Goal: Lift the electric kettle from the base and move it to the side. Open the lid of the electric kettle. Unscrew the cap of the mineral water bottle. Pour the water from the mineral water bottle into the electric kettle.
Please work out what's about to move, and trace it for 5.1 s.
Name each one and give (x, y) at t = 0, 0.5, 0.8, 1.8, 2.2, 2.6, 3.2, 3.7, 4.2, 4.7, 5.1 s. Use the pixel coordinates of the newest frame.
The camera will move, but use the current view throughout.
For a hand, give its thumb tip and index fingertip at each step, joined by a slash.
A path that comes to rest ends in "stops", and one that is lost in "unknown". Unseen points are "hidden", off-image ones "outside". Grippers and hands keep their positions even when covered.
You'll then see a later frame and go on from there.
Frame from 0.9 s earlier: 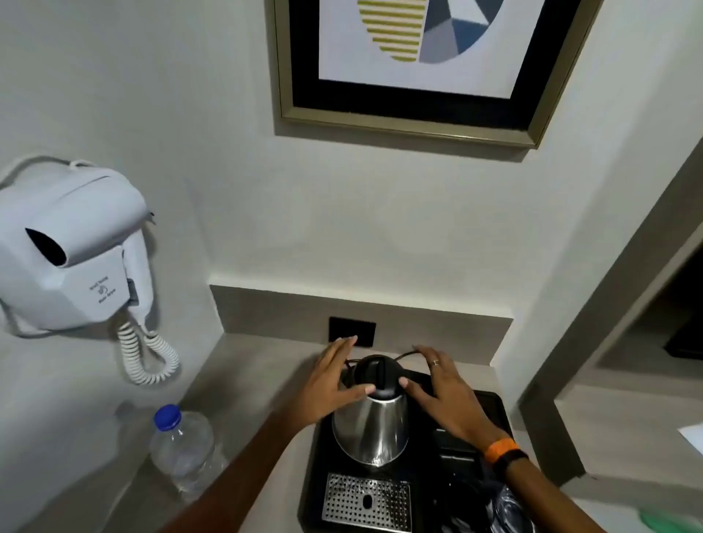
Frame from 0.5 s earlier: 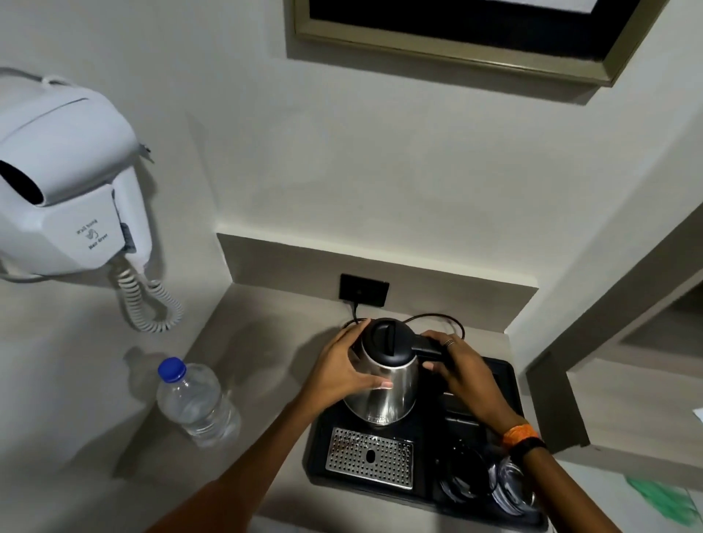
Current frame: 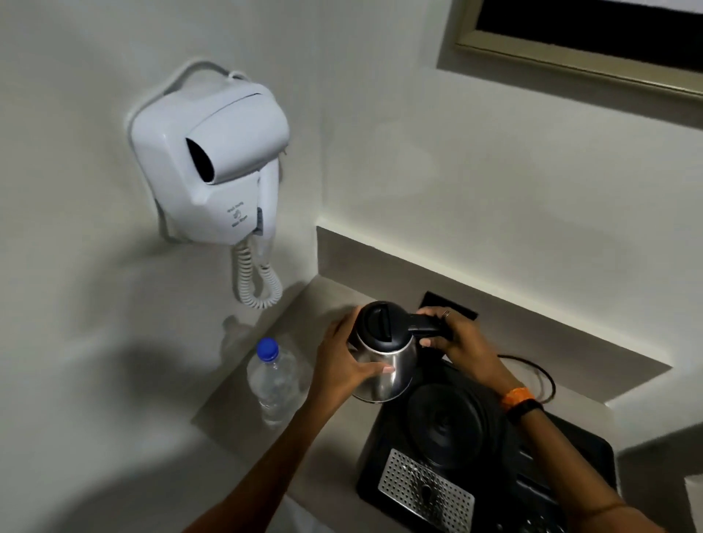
steel electric kettle: (383, 354) (353, 345) (354, 345) (344, 351) (342, 351) (343, 349) (347, 348) stops
clear plastic water bottle: (275, 386) (275, 386) (275, 386) (275, 386) (280, 388) (278, 383) (283, 356) (265, 334) (267, 339) (269, 347) (267, 349)
blue bottle cap: (267, 349) (267, 349) (267, 349) (267, 349) (267, 344) (267, 340) (267, 334) hidden hidden hidden hidden
left hand: (391, 372)/(363, 309) (361, 361)/(331, 312) (364, 360)/(325, 314) (279, 343)/(279, 322) (273, 339)/(278, 320) (306, 387)/(261, 362) (294, 385)/(280, 342) (270, 340)/(273, 312) (275, 344)/(276, 315) (274, 353)/(274, 323) (275, 355)/(274, 325)
right hand: (424, 346)/(417, 319) (390, 336)/(380, 313) (354, 317)/(364, 305) (386, 299)/(375, 306) (386, 300)/(374, 309) (388, 301)/(376, 313) (387, 299)/(374, 305) stops

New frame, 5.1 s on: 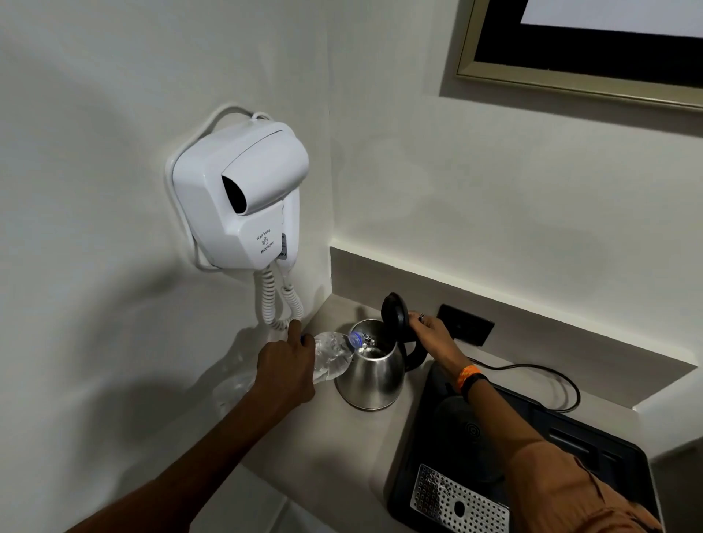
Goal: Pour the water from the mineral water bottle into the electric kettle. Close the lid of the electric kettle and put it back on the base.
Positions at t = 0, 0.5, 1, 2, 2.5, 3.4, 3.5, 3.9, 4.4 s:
steel electric kettle: (372, 367) (371, 368) (368, 366) (368, 367) (370, 365) (495, 418) (495, 421) (491, 419) (492, 425)
clear plastic water bottle: (292, 369) (306, 382) (314, 393) (314, 405) stops
blue bottle cap: hidden (291, 358) hidden hidden (304, 365) stops
left hand: (301, 374)/(298, 345) (320, 406)/(300, 365) (342, 406)/(299, 374) (315, 360)/(325, 348) (317, 372)/(314, 343) (496, 458)/(473, 377) (498, 457)/(473, 379) (488, 449)/(470, 373) (477, 417)/(453, 361)
right hand: (406, 315)/(391, 322) (407, 316)/(393, 328) (406, 314)/(391, 324) (374, 338)/(381, 320) (412, 346)/(395, 325) (548, 427)/(551, 392) (548, 428)/(552, 395) (548, 430)/(544, 390) (576, 412)/(557, 397)

